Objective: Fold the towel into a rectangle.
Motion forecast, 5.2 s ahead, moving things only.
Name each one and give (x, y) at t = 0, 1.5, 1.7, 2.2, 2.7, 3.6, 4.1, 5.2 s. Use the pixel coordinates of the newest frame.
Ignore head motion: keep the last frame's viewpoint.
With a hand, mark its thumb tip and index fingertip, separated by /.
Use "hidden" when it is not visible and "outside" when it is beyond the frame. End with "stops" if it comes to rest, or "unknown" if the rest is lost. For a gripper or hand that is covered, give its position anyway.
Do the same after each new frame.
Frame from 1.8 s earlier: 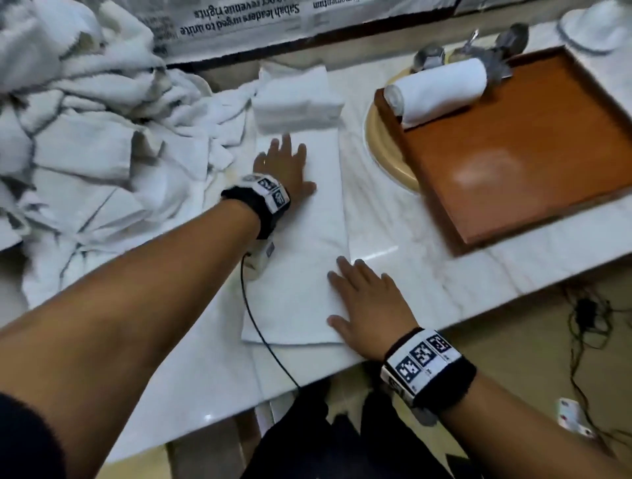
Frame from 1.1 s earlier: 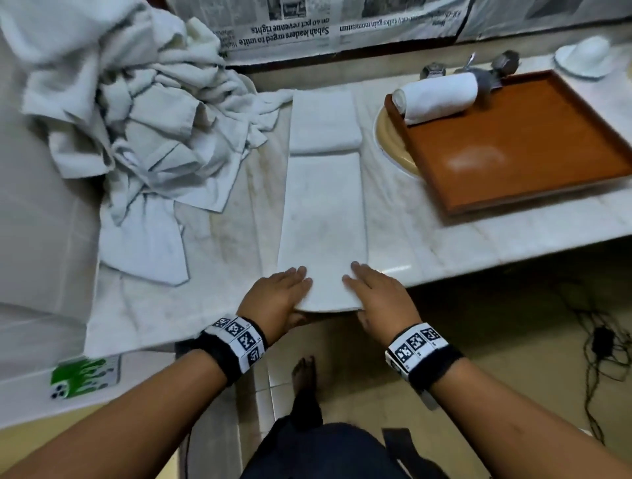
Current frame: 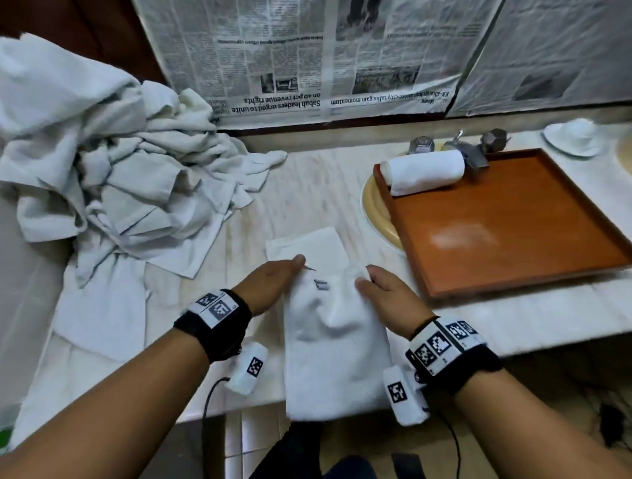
white towel with small label: (331, 331) (321, 302) (325, 301) (319, 269) (323, 316) (314, 300) (315, 302) (318, 310)
left hand: (308, 256)/(315, 278) (278, 276)/(324, 319) (313, 296)/(314, 279) (303, 246)/(266, 248) (305, 275)/(282, 289) (281, 247)/(276, 253) (281, 244)/(271, 253) (308, 308)/(304, 275)
right hand: (358, 278)/(352, 285) (343, 264)/(323, 262) (353, 260)/(331, 256) (329, 244)/(342, 238) (338, 263)/(344, 263) (340, 246)/(349, 255) (344, 239)/(349, 239) (341, 320)/(335, 282)

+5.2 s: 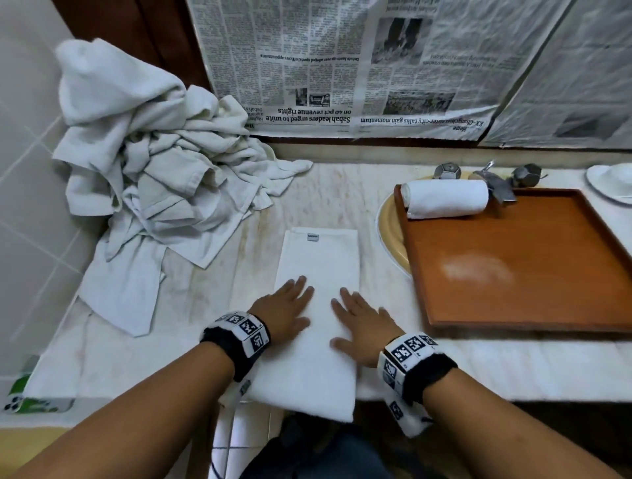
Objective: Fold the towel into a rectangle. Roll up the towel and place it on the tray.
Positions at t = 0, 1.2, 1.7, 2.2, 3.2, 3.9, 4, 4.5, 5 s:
white towel with small label: (314, 321) (318, 300) (316, 308) (315, 305) (319, 318) (319, 322) (319, 327) (320, 331) (322, 337)
left hand: (305, 317)/(308, 285) (290, 333)/(295, 312) (284, 376)/(276, 333) (303, 397)/(309, 359) (286, 375)/(273, 379) (288, 398)/(286, 382) (288, 394)/(285, 377) (287, 370)/(269, 365) (291, 410)/(293, 384)
right hand: (334, 336)/(336, 296) (339, 383)/(355, 349) (324, 398)/(322, 345) (337, 399)/(319, 359) (359, 378)/(357, 381) (358, 398)/(352, 379) (358, 390)/(352, 371) (354, 370)/(363, 365) (354, 405)/(343, 376)

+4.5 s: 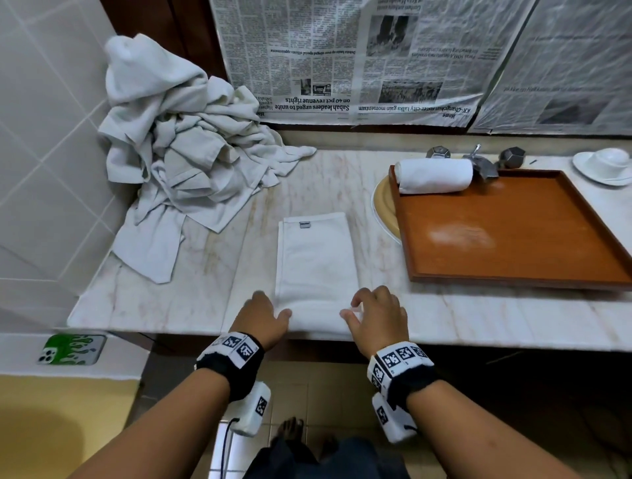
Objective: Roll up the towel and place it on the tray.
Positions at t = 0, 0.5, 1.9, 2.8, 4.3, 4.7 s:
white towel with small label: (316, 278) (318, 285) (320, 285) (324, 290) (327, 303) (321, 307)
left hand: (286, 311)/(271, 308) (289, 344)/(291, 321) (293, 283)/(291, 288) (332, 322)/(312, 301) (327, 320)/(314, 305) (319, 355)/(306, 298)
right hand: (344, 310)/(352, 306) (344, 341)/(335, 317) (337, 323)/(333, 301) (335, 328)/(337, 300) (354, 354)/(345, 313) (339, 313)/(336, 289)

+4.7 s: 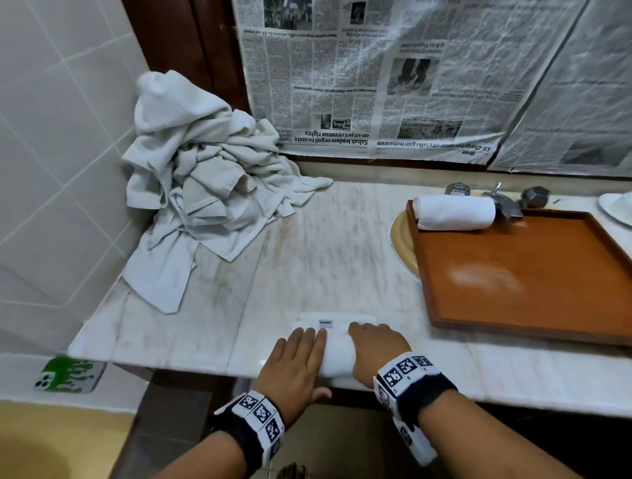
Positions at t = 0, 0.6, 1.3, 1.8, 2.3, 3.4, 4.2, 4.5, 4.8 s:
white towel with small label: (334, 350) (335, 343) (324, 331) (335, 308) (437, 256) (429, 254) (428, 253) (431, 251) (437, 250)
left hand: (331, 404)/(319, 338) (337, 354)/(320, 333) (316, 335)/(276, 297) (335, 265)/(328, 266) (423, 208)/(417, 207) (441, 226)/(423, 216) (444, 220)/(425, 226) (447, 222)/(430, 222) (435, 216)/(417, 218)
right hand: (354, 358)/(351, 330) (362, 390)/(355, 338) (351, 362)/(355, 326) (345, 321)/(354, 287) (460, 253)/(462, 218) (477, 225)/(492, 239) (481, 220)/(488, 238) (495, 215)/(491, 234) (505, 212)/(516, 221)

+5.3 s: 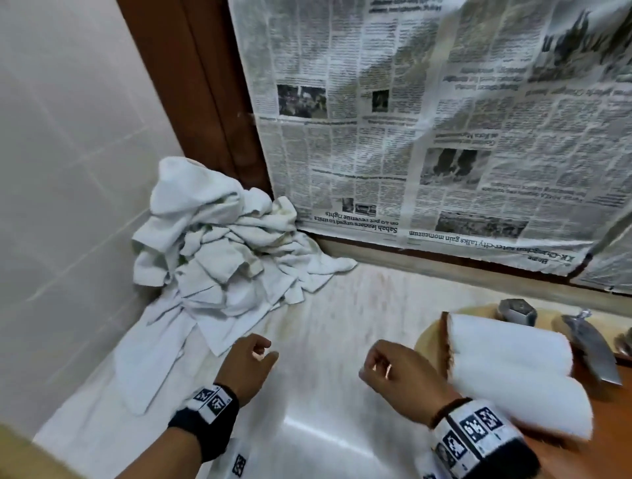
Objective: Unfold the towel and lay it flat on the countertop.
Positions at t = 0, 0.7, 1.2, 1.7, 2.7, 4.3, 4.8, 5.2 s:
plain white towel: (193, 195) (193, 195) (186, 180) (239, 186) (323, 327) (226, 156) (236, 165) (337, 296)
off-white towel: (215, 270) (215, 270) (215, 270) (215, 270) (215, 270) (215, 270) (215, 270) (221, 295)
crumpled white towel: hidden hidden hidden (145, 200) (239, 190) (193, 174) (174, 151) (206, 266)
left hand: (275, 351)/(269, 345) (172, 279)/(159, 250) (141, 156)/(147, 154) (154, 158)/(152, 142) (191, 163)/(193, 173) (175, 239)/(162, 200) (126, 128)/(110, 112) unknown
right hand: (360, 370)/(371, 373) (241, 350)/(257, 328) (193, 256)/(225, 206) (235, 179)/(233, 146) (307, 339)/(338, 324) (184, 135)/(187, 135) (140, 183)/(147, 171) (309, 272)/(340, 260)

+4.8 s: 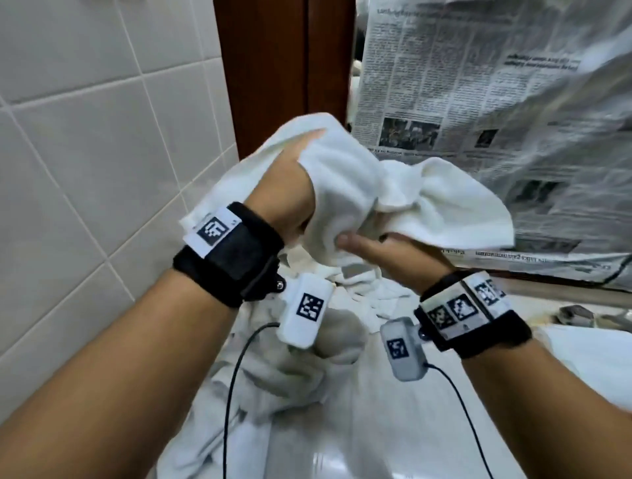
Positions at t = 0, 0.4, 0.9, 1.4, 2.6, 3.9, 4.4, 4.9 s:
plain white towel: (425, 202) (449, 323) (428, 391) (422, 387) outside outside (479, 406) (428, 373)
off-white towel: (301, 356) (331, 366) (360, 376) (270, 192) (273, 221) stops
crumpled white towel: (286, 183) (291, 306) stops
right hand: (342, 225)/(341, 211) (442, 303)/(458, 287) (422, 418)/(415, 355) (419, 415)/(414, 353) outside outside (557, 311)/(555, 315) (434, 364)/(445, 327)

